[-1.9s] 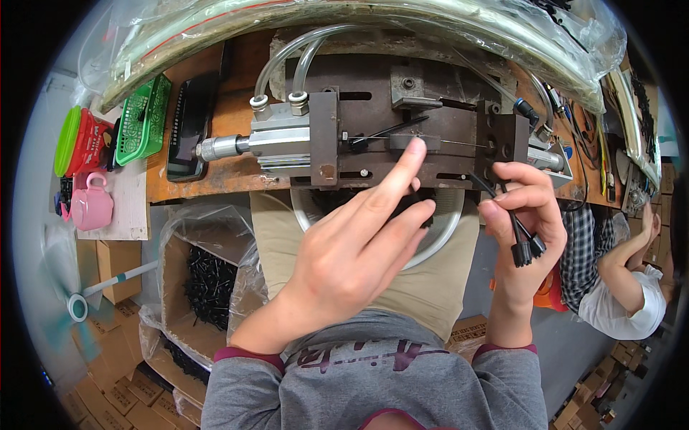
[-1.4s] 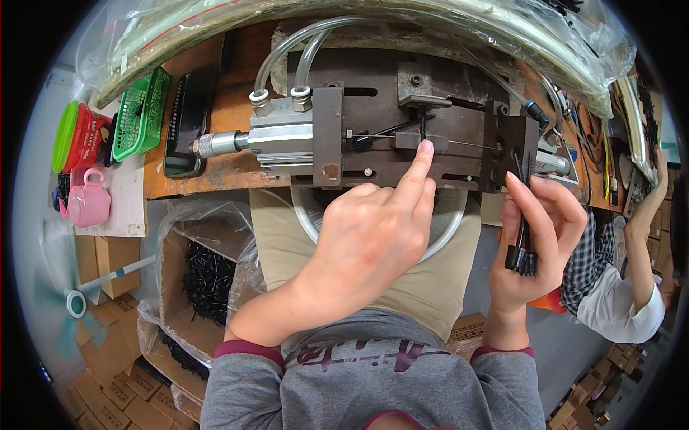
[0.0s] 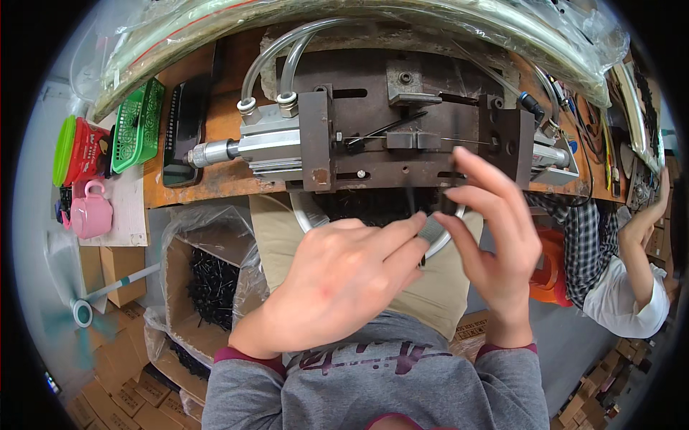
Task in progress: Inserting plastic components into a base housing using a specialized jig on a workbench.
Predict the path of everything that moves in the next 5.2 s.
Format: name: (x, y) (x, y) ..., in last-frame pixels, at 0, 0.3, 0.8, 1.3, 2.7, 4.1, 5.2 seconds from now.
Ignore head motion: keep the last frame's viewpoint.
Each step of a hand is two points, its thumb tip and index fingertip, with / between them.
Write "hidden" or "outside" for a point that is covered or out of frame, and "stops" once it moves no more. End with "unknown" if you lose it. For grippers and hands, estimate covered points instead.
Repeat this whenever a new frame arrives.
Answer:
left hand: (414, 267)/(421, 232) (417, 222)/(408, 202) (412, 144)/(408, 124) (426, 143)/(413, 127) outside (409, 200)/(412, 182) (407, 204)/(413, 182)
right hand: (447, 215)/(459, 192) (427, 198)/(421, 179) (434, 253)/(443, 230) (409, 292)/(403, 263) (414, 202)/(420, 189) unknown

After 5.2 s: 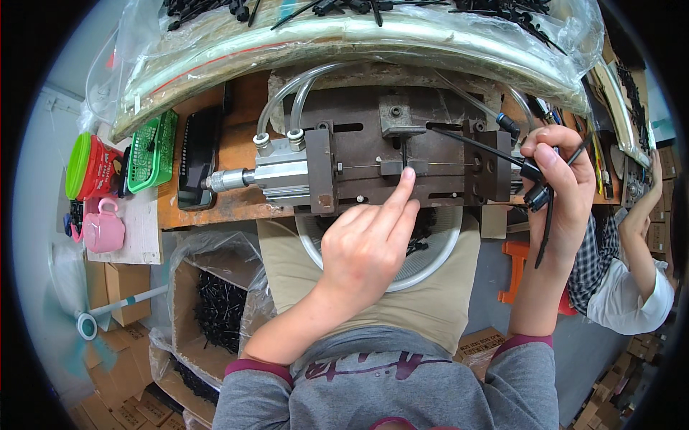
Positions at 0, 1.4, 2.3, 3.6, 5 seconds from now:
small bunch of black plastic pins: (536, 181) (489, 225) (535, 257) hidden hidden
left hand: (404, 228)/(408, 208) (412, 225)/(409, 204) (414, 226)/(407, 206) outside (408, 227)/(407, 209)
right hand: (540, 154)/(536, 131) (493, 225)/(479, 207) (556, 200)/(533, 222) (409, 217)/(407, 194) outside

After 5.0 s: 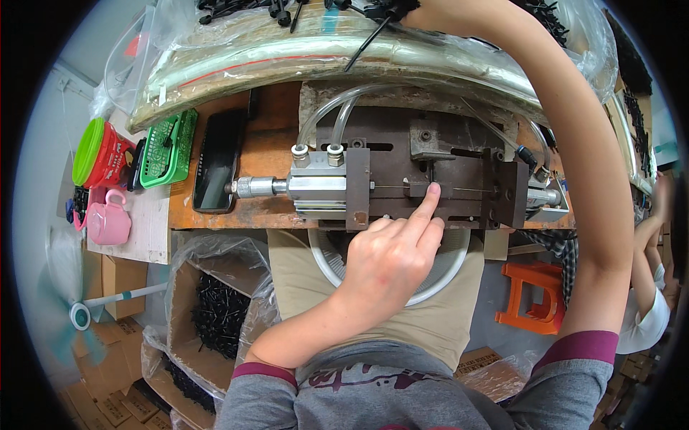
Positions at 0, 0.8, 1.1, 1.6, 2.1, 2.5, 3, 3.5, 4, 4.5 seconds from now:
large bunch of black plastic pins: (385, 13) (512, 12) (522, 35) (526, 173) (530, 206) (529, 209) (508, 218) (545, 241) (524, 254) (491, 259)
black plastic pin with round head: hidden hidden hidden (431, 214) (432, 178) hidden hidden hidden hidden hidden
black plastic pin with round head: hidden hidden hidden hidden hidden (445, 222) (409, 354) (443, 293) (452, 285) (413, 321)
black plastic pin with round head: hidden hidden hidden hidden hidden hidden (486, 251) (442, 179) (432, 179) (434, 199)
left hand: (427, 247)/(428, 230) (457, 293)/(456, 248) (453, 81)/(421, 35) (432, 285)/(448, 209) (427, 246)/(432, 226) (430, 266)/(436, 243) (451, 304)/(469, 279) (423, 248)/(428, 229) (421, 248)/(426, 226) (464, 297)/(478, 255)
right hand: (409, 19)/(405, 5) outside (514, 23)/(490, 23) (527, 166)/(515, 151) (547, 200)/(541, 185) (547, 200)/(542, 187) (508, 210)/(493, 199) (514, 231)/(530, 218) (495, 240)/(514, 225) (465, 258)/(480, 243)

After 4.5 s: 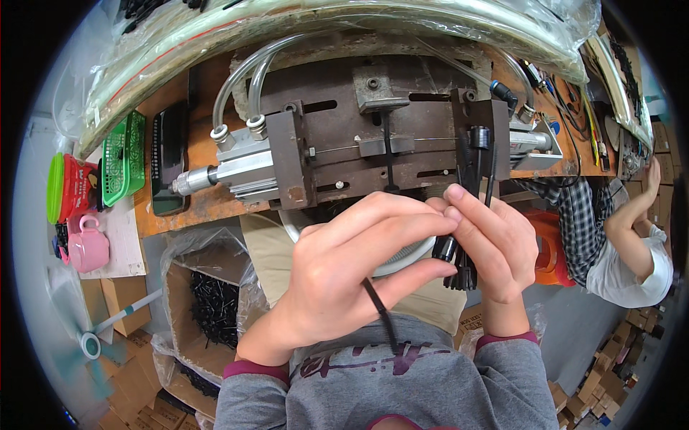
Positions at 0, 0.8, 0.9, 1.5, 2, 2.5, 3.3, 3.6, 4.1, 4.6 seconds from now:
large bunch of black plastic pins: (469, 220) (503, 190) (499, 184) (530, 171) (521, 211) (474, 214) (483, 213) (462, 209) (508, 203) (504, 205)
black plastic pin with round head: (379, 306) (415, 249) (399, 253) (379, 306) (420, 249) (383, 324) (406, 250) (379, 332) (413, 259) (414, 249)
black plastic pin with round head: (447, 242) (385, 130) (384, 131) hidden hidden hidden hidden hidden hidden hidden
black plastic pin with round head: hidden hidden hidden (390, 184) (387, 130) hidden hidden hidden hidden hidden
black plastic pin with round head: hidden hidden hidden hidden hidden (419, 191) (384, 129) (385, 168) hidden hidden
black plastic pin with round head: hidden hidden hidden hidden hidden hidden hidden (437, 243) (388, 136) (385, 131)
left hand: (440, 270)/(448, 220) (391, 213)/(390, 192) (394, 216)/(392, 191) (394, 249)/(391, 224) (395, 213)/(391, 189) (418, 259)/(426, 228) (396, 224)/(390, 191) (429, 290)/(440, 253) (388, 220)/(392, 196) (389, 213)/(390, 190)
right hand: (438, 222)/(452, 204) (523, 174)/(517, 166) (517, 168)/(510, 163) (538, 167)/(535, 153) (487, 202)/(516, 189) (454, 223)/(458, 192) (463, 204)/(481, 193) (432, 229)/(438, 206) (486, 190)/(495, 173) (478, 188)/(488, 171)

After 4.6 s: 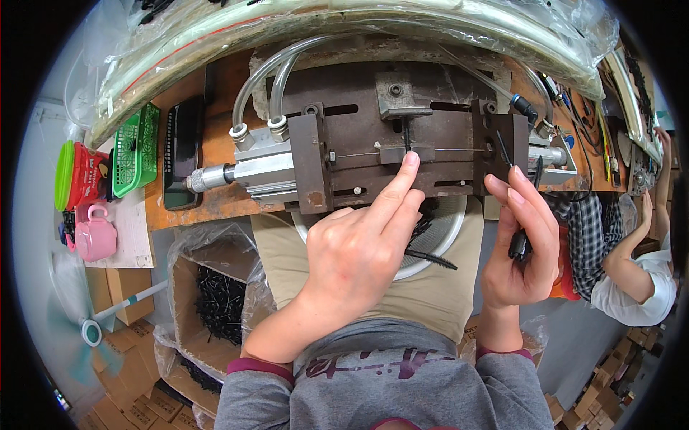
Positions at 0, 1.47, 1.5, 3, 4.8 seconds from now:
large bunch of black plastic pins: (521, 220) (507, 252) (511, 256) hidden hidden
black plastic pin with round head: (428, 258) (401, 327) (404, 318) (346, 233) hidden
black plastic pin with round head: hidden (422, 199) (415, 184) hidden hidden
left hand: (406, 220)/(410, 198) (412, 261)/(431, 233) (404, 258)/(424, 230) (362, 242)/(390, 233) (146, 101)/(135, 86)
right hand: (497, 202)/(509, 187) (479, 252)/(468, 212) (486, 249)/(479, 210) (422, 219)/(422, 204) outside

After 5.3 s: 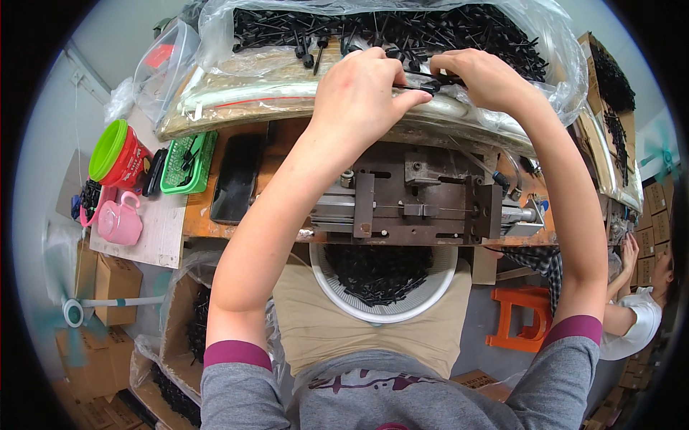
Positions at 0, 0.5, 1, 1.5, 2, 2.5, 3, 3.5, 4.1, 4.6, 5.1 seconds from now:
black plastic pin with round head: (420, 88) (411, 164) (421, 198) (426, 212) hidden hidden hidden hidden hidden hidden hidden
bunch of black plastic pins: hidden (469, 85) (546, 68) (500, 197) (510, 205) (504, 231) (495, 219) (504, 223) (509, 213) (474, 258) (476, 252)
black plastic pin with round head: hidden hidden hidden hidden (413, 236) (419, 201) hidden hidden hidden hidden hidden
black plastic pin with round head: hidden hidden hidden hidden hidden hidden (445, 278) (420, 200) hidden hidden hidden
black plastic pin with round head: hidden hidden hidden hidden hidden hidden hidden hidden (428, 236) (420, 205) (419, 222)
left hand: (423, 98)/(396, 81) (417, 233)/(428, 204) (418, 257)/(420, 242) (432, 274)/(406, 203) (418, 279)/(419, 259) (425, 269)/(428, 241) (426, 321)/(437, 294) (412, 260)/(419, 243) (420, 284)/(429, 261) (421, 267)/(426, 243) (420, 271)/(425, 250)
right hand: (467, 82)/(437, 67) (484, 89)/(469, 70) (546, 53)/(543, 50) (505, 186)/(493, 168) (524, 194)/(514, 178) (511, 217)/(503, 201) (496, 207)/(483, 193) (499, 219)/(488, 205) (500, 207)/(477, 199) (462, 249)/(445, 259) (458, 253)/(449, 255)

